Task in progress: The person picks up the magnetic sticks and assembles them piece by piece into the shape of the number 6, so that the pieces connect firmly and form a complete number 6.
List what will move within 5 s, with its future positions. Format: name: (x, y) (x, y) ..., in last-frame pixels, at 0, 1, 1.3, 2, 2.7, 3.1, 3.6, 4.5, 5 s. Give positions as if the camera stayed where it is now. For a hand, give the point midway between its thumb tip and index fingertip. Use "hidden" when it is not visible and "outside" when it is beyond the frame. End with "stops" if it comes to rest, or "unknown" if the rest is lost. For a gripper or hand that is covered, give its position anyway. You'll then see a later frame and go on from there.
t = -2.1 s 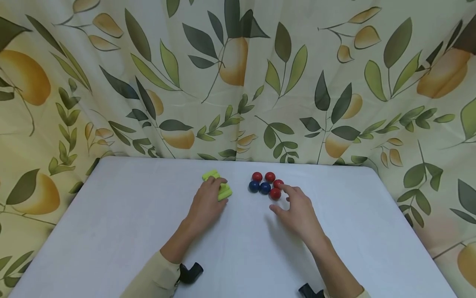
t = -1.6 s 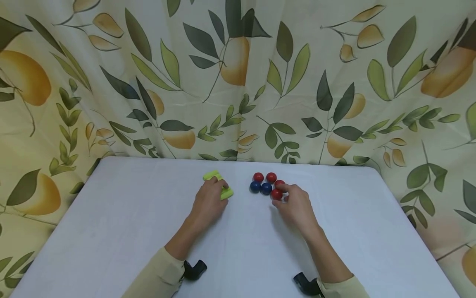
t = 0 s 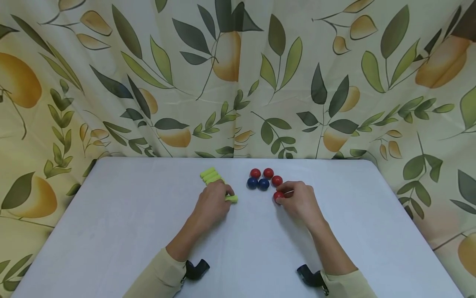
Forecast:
lime green magnetic stick: (231, 199) (245, 204) (248, 206) stops
red magnetic ball: (279, 197) (269, 206) (265, 207) stops
left hand: (238, 199) (255, 205) (258, 206) (261, 206) (261, 206) (260, 196) (262, 183) stops
right hand: (284, 194) (275, 205) (271, 206) stops

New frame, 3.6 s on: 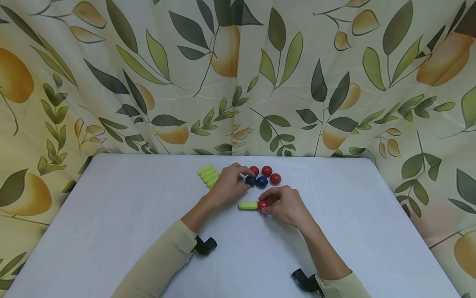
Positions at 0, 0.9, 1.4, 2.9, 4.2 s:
blue magnetic ball: (251, 180) (250, 182) (247, 183) (231, 202) (233, 203)
left hand: (260, 181) (262, 183) (259, 185) (242, 202) (245, 205)

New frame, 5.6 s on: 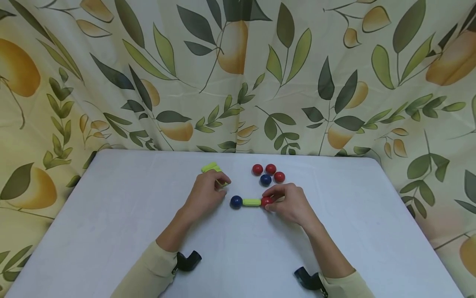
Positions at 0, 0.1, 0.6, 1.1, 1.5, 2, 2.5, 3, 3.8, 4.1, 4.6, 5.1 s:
lime green magnetic stick: (222, 184) (222, 184) (224, 183) (225, 184) (227, 185) (227, 190) (226, 198) (228, 214) (235, 219) stops
left hand: (236, 187) (235, 186) (233, 184) (233, 184) (236, 185) (238, 190) (236, 198) (238, 210) (242, 216) (243, 215) stops

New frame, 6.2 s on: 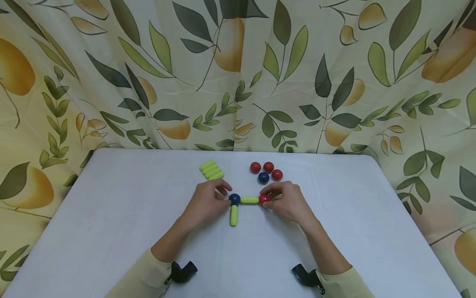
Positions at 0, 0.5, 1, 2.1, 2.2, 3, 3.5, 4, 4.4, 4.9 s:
red magnetic ball: (277, 175) (277, 175) (277, 175) (277, 175) (277, 175) (277, 175) (277, 175) (276, 176) (278, 179) (277, 185)
right hand: (270, 198) (270, 198) (270, 199) (270, 199) (270, 198) (269, 197) (285, 174) (283, 174) (285, 177) (282, 182)

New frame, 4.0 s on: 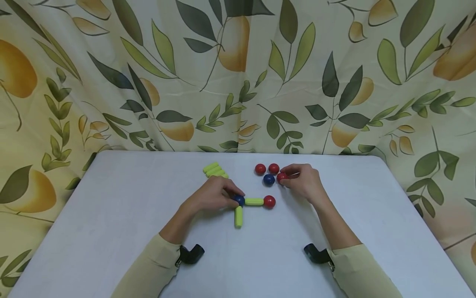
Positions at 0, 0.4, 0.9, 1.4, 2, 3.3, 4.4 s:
red magnetic ball: (282, 178) (284, 181) (283, 188) (274, 199) (257, 219) (242, 232) (237, 231)
right hand: (289, 176) (290, 179) (288, 185) (279, 197) (264, 218) (249, 231) (244, 231)

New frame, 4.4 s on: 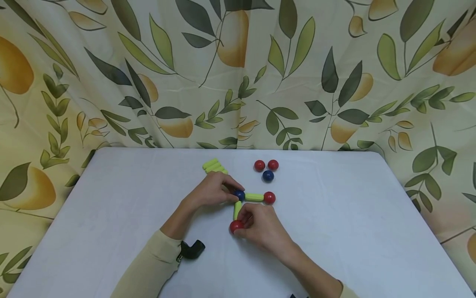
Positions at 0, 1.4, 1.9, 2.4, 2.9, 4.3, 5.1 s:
left hand: (249, 194) (249, 195) (250, 194) (250, 194) (250, 194) (233, 176) (234, 177)
right hand: (243, 227) (246, 227) (247, 227) (266, 205) (277, 196) stops

